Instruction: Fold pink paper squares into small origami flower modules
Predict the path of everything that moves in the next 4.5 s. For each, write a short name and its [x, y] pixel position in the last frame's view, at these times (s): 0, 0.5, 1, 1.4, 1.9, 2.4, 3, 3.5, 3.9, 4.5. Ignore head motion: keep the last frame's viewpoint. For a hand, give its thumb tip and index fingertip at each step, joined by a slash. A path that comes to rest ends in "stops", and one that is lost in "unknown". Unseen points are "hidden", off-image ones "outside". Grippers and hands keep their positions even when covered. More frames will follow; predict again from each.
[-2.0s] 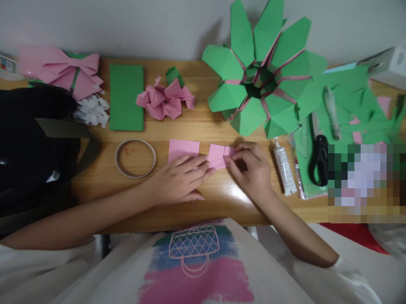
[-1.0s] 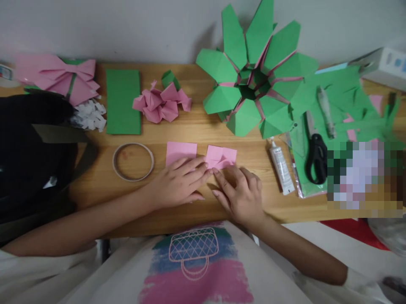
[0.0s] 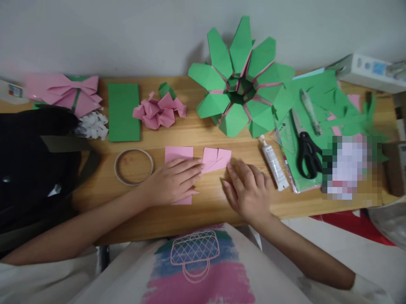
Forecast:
folded pink origami paper: [216, 160] [217, 159] [216, 160] [216, 160] [216, 161] [216, 160] [220, 177] [216, 176] [224, 181] [226, 178]
left hand: [198, 189]/[201, 176] [199, 190]/[204, 174] [199, 188]/[201, 176] [200, 189]/[201, 176] [199, 188]/[201, 176] [200, 182]/[200, 178] [205, 176]/[206, 163] [215, 185]/[209, 177] [209, 189]/[210, 172] [206, 213]/[219, 184]
right hand: [225, 180]/[228, 165] [203, 192]/[205, 169] [207, 184]/[214, 163] [207, 188]/[210, 165] [219, 185]/[223, 165] [225, 167]/[222, 152] [228, 177]/[220, 172] [240, 182]/[231, 171] [238, 182]/[229, 180] [235, 189]/[226, 185]

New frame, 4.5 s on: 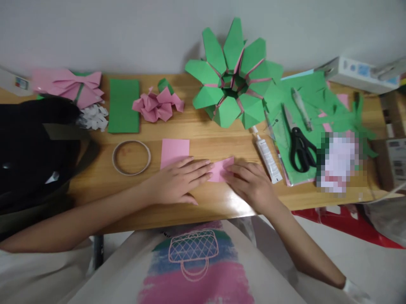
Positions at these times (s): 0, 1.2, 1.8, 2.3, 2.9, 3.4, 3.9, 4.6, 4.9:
left hand: [201, 204]/[214, 176] [200, 205]/[213, 178] [203, 201]/[214, 174] [203, 202]/[214, 176] [202, 202]/[212, 176] [203, 202]/[211, 176] [202, 202]/[212, 177] [193, 204]/[208, 181] [190, 204]/[206, 182]
right hand: [229, 181]/[220, 177] [225, 169]/[226, 171] [224, 166]/[226, 170] [224, 167]/[227, 171] [224, 164]/[228, 169] [216, 202]/[215, 179] [217, 196]/[223, 171] [207, 205]/[212, 178] [207, 204]/[212, 178]

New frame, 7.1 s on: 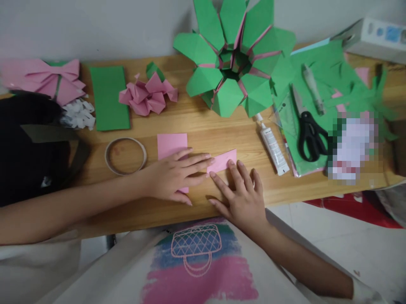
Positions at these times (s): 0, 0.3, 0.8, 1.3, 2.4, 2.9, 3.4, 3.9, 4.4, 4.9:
folded pink origami paper: [221, 161] [221, 161] [222, 161] [222, 161] [223, 166] [231, 165] [219, 151] [229, 153] [228, 167] [218, 129]
left hand: [196, 205]/[209, 177] [197, 205]/[208, 175] [195, 206]/[209, 177] [198, 208]/[206, 177] [214, 173]/[214, 172] [234, 187]/[214, 195] [223, 179]/[212, 189] [220, 177]/[216, 186] [220, 164]/[223, 192] [196, 157]/[212, 124]
right hand: [209, 198]/[211, 173] [214, 196]/[217, 170] [209, 200]/[211, 174] [222, 189]/[224, 169] [228, 170]/[229, 167] [230, 182]/[237, 182] [236, 160]/[242, 180] [228, 150]/[229, 160] [260, 110]/[234, 140] [256, 112]/[246, 135]

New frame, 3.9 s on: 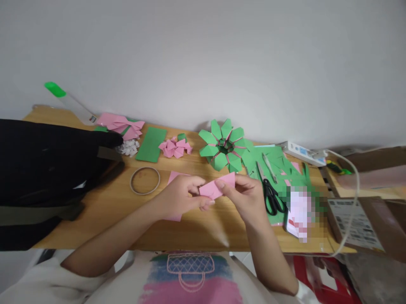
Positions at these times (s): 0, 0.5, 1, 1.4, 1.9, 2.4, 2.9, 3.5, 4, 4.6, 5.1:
folded pink origami paper: [217, 187] [216, 192] [214, 175] [218, 177] [212, 182] [207, 179] [201, 188] [212, 181] [208, 185] [218, 174] [215, 172]
left hand: [211, 199]/[208, 204] [212, 190]/[211, 207] [202, 185]/[212, 172] [201, 183]/[213, 177] [200, 177]/[206, 175] [197, 166]/[195, 177] [207, 164]/[208, 172] [199, 175]/[208, 170] [197, 157]/[193, 163] [206, 181]/[203, 160] [202, 174]/[199, 173]
right hand: [217, 184]/[216, 190] [228, 171]/[220, 180] [228, 171]/[225, 180] [224, 178]/[222, 186] [214, 188]/[216, 189] [220, 184]/[214, 181] [208, 191]/[212, 184] [215, 183]/[220, 166] [211, 190]/[218, 167] [228, 172]/[223, 184] [228, 173]/[229, 170]

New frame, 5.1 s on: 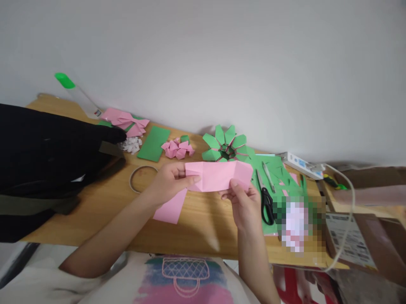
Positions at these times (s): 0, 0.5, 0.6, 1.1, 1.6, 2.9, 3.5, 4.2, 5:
folded pink origami paper: [218, 177] [223, 180] [224, 184] [222, 191] [222, 193] [222, 188] [224, 195] [221, 200] [214, 210]
left hand: [205, 178]/[201, 176] [204, 188]/[217, 182] [201, 192]/[217, 183] [202, 188]/[217, 181] [203, 193]/[222, 183] [210, 189]/[214, 182] [208, 184]/[210, 183] [213, 186]/[213, 192] [207, 186]/[208, 193]
right hand: [231, 179]/[231, 176] [225, 188]/[219, 181] [224, 191]/[219, 181] [222, 195]/[221, 188] [222, 198]/[219, 187] [220, 192]/[217, 191] [232, 190]/[233, 179] [224, 192]/[223, 190] [213, 193]/[213, 201]

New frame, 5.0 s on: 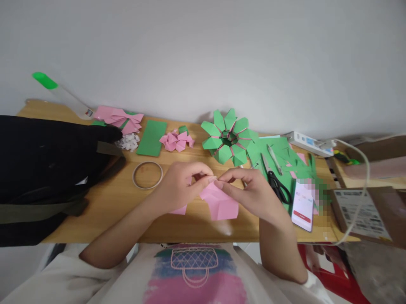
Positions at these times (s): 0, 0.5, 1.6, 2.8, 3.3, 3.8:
folded pink origami paper: [219, 199] [216, 196] [219, 167] [221, 199] [221, 198] [222, 178]
left hand: [210, 176]/[211, 183] [206, 171]/[208, 175] [215, 171]/[217, 179] [222, 198]/[234, 166] [217, 187]/[238, 162] [226, 217]/[227, 157]
right hand: [217, 182]/[218, 191] [219, 178]/[224, 189] [230, 162]/[229, 144] unknown

